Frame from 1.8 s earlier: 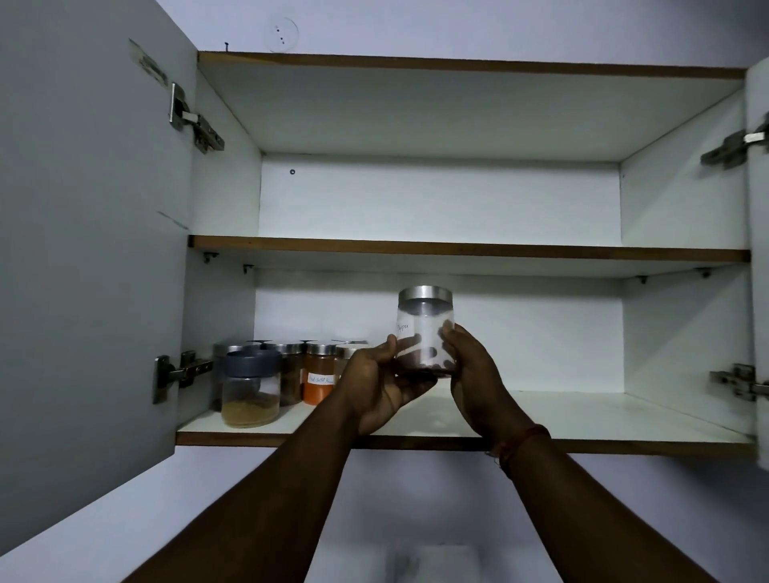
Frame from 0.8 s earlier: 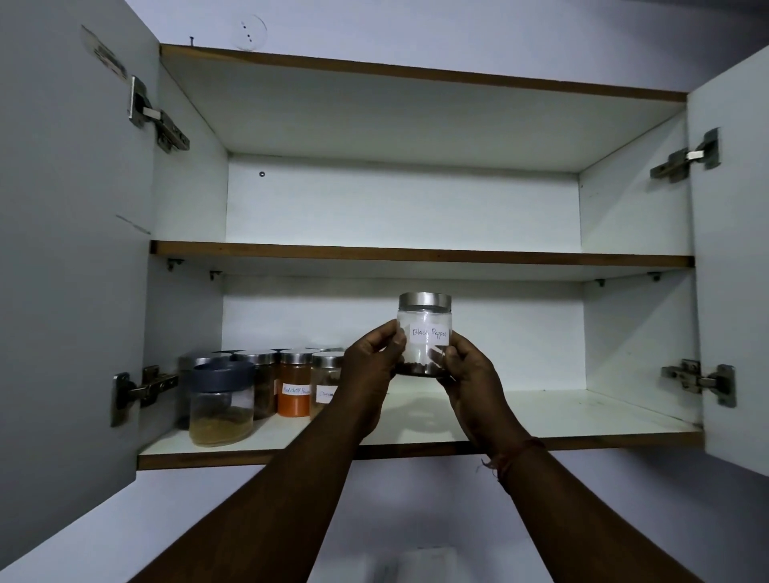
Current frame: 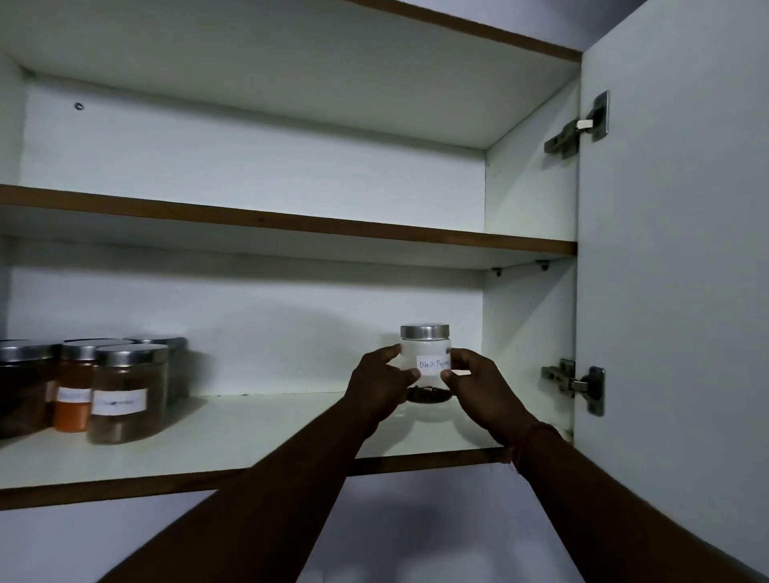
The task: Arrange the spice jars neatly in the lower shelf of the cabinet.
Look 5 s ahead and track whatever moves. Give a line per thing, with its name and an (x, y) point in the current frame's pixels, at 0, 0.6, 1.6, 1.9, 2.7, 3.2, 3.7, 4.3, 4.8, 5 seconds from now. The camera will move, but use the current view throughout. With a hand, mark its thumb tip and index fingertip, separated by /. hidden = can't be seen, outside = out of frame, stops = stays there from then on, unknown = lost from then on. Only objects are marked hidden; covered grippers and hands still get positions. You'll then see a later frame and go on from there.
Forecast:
steel-lidded black pepper jar: (425, 363) (472, 365) stops
steel-lidded jar of brown spice: (127, 393) (127, 393) (127, 393) (127, 393) (140, 384) (198, 351) (275, 338) (410, 364) (438, 367) (436, 368)
left hand: (422, 377)/(403, 349) (476, 382)/(460, 363) (436, 373)/(432, 357) (347, 359)/(347, 339) (99, 386)/(91, 375) (155, 352)/(157, 326) (251, 349)/(262, 326) (399, 365)/(408, 351) (438, 385)/(435, 371) (439, 381)/(432, 373)
right hand: (447, 373)/(439, 357) (484, 377)/(481, 375) (468, 364)/(478, 357) (363, 370)/(360, 369) (137, 419)/(144, 385) (198, 371)/(206, 346) (292, 356)/(289, 324) (419, 385)/(418, 357) (449, 381)/(451, 367) (447, 382)/(460, 361)

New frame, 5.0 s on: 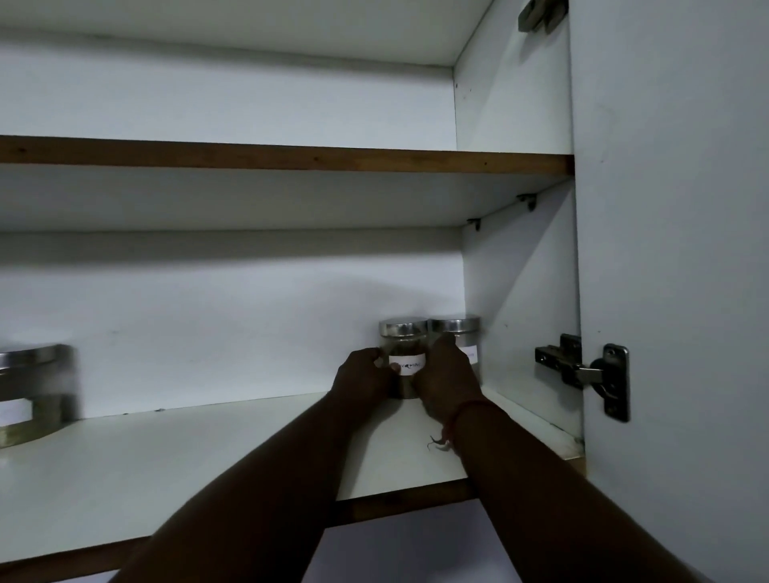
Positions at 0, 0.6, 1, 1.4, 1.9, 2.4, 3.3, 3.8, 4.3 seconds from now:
steel-lidded red chilli powder jar: outside outside outside outside outside outside (172, 328) (332, 357) (359, 365)
left hand: (404, 374)/(399, 364) (393, 373)/(384, 369) (294, 383)/(296, 347) outside outside outside (103, 369)/(101, 328) (305, 374)/(302, 361) (330, 376)/(339, 368)
right hand: (415, 374)/(434, 345) (426, 372)/(445, 350) (369, 374)/(374, 366) (34, 435)/(34, 426) outside outside (149, 369)/(186, 315) (330, 379)/(347, 351) (363, 384)/(382, 352)

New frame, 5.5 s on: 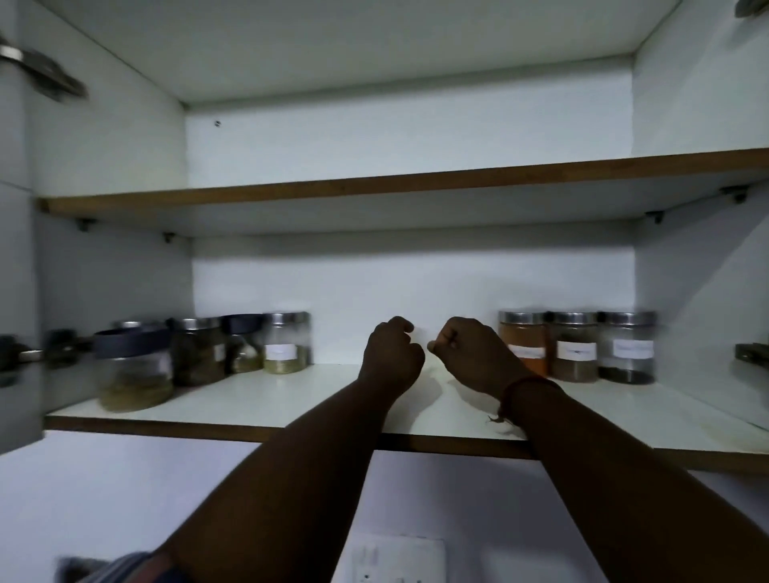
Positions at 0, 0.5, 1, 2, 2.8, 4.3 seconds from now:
steel-lidded fennel seed jar: (285, 343) (285, 343) (280, 335) (344, 308) (458, 342) (468, 342)
left hand: (409, 348)/(408, 330) (273, 355)/(267, 339) (267, 355)/(268, 342) (323, 326)/(324, 299) (435, 356)/(433, 331) (424, 354)/(420, 324)
right hand: (429, 344)/(445, 353) (291, 343)/(300, 349) (268, 369)/(290, 351) (364, 326)/(368, 290) (476, 359)/(477, 345) (468, 342)/(471, 336)

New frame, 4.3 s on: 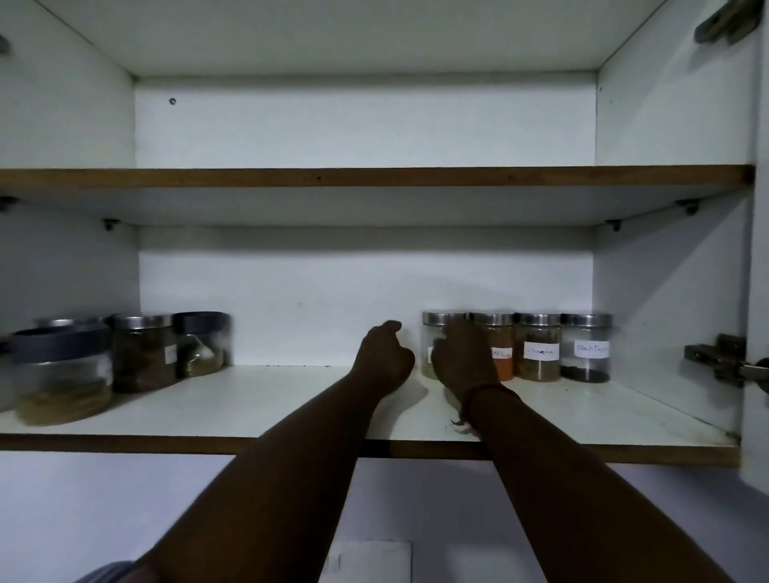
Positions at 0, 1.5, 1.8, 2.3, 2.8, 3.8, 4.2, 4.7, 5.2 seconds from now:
steel-lidded jar of brown spice: (144, 352) (144, 343) (168, 336) (249, 313) (303, 300) (339, 328) (375, 330) (395, 339) (396, 345)
left hand: (398, 356)/(394, 325) (90, 355)/(71, 340) (69, 339)/(75, 308) (193, 298)/(246, 311) (247, 293)/(285, 293) (309, 344)/(321, 334) (353, 345)/(356, 333) (375, 349)/(376, 341) (385, 353)/(381, 351)
right hand: (442, 343)/(445, 337) (123, 339)/(149, 317) (139, 307)/(185, 289) (250, 267)/(239, 272) (307, 294)/(300, 297) (362, 338)/(340, 320) (392, 339)/(376, 326) (410, 343)/(405, 334) (413, 349)/(415, 344)

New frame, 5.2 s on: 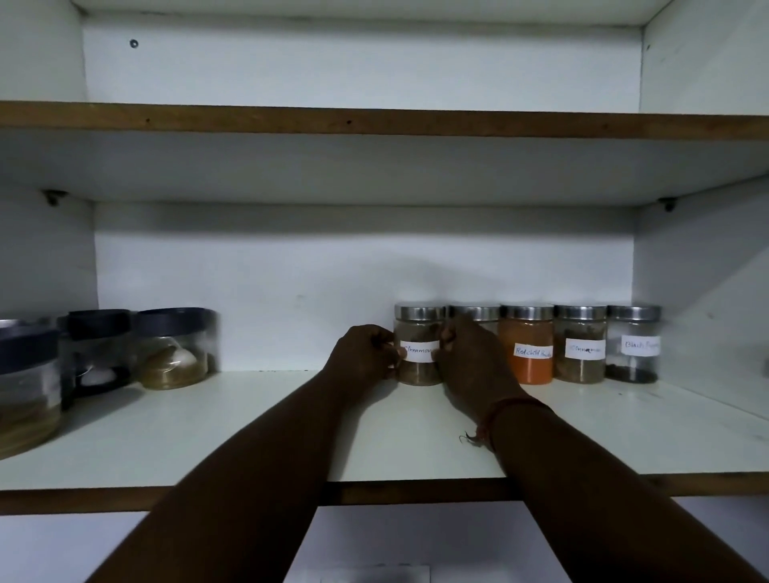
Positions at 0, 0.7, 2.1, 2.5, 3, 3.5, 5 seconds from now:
steel-lidded cloves jar: (22, 326) (22, 326) hidden hidden (81, 377) (141, 350) (326, 315)
left hand: (408, 356)/(402, 352) (377, 357)/(373, 359) outside outside outside (0, 340)/outside (312, 332)/(302, 314)
right hand: (442, 349)/(445, 344) (422, 349)/(424, 355) outside outside (19, 321)/(5, 324) (93, 309)/(119, 289) (348, 311)/(342, 301)

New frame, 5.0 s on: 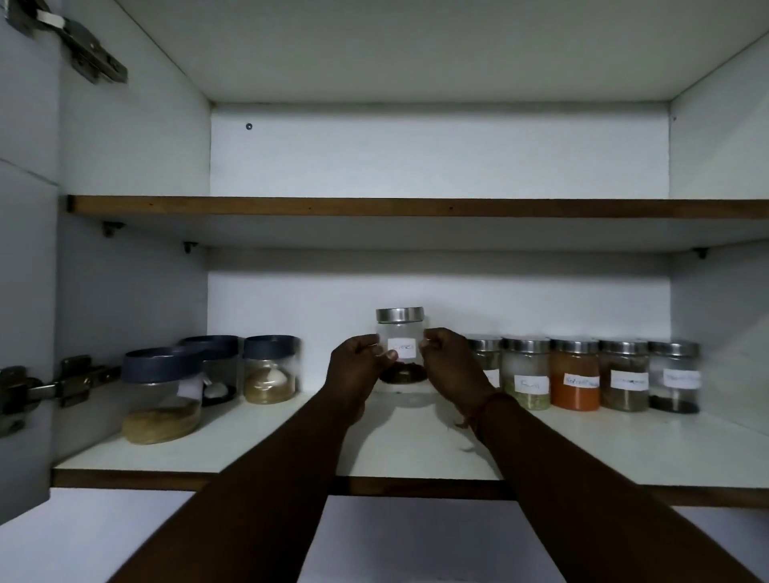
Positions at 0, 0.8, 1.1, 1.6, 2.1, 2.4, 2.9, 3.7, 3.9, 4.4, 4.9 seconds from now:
steel-lidded cloves jar: (401, 345) (432, 369) (433, 370) (432, 362) stops
blue-lidded garam masala jar: (270, 369) (270, 369) (270, 369) (270, 369) (270, 369) (270, 363) (315, 350) (411, 350) (396, 343) (374, 361) (382, 370)
left hand: (394, 359)/(382, 343) (421, 385)/(416, 379) (426, 381)/(419, 380) (405, 373)/(400, 387) (261, 376)/(258, 376) (265, 381)/(267, 376) (284, 373)/(286, 347) (360, 361)/(367, 334) (371, 374)/(367, 341) (357, 397)/(366, 368) (371, 394)/(365, 399)
right hand: (425, 343)/(417, 334) (444, 372)/(454, 364) (446, 371)/(456, 364) (435, 369)/(446, 371) (288, 385)/(302, 375) (268, 383)/(282, 366) (304, 355)/(324, 333) (403, 372)/(409, 352) (410, 362)/(410, 358) (382, 379)/(386, 392) (387, 383)/(402, 387)

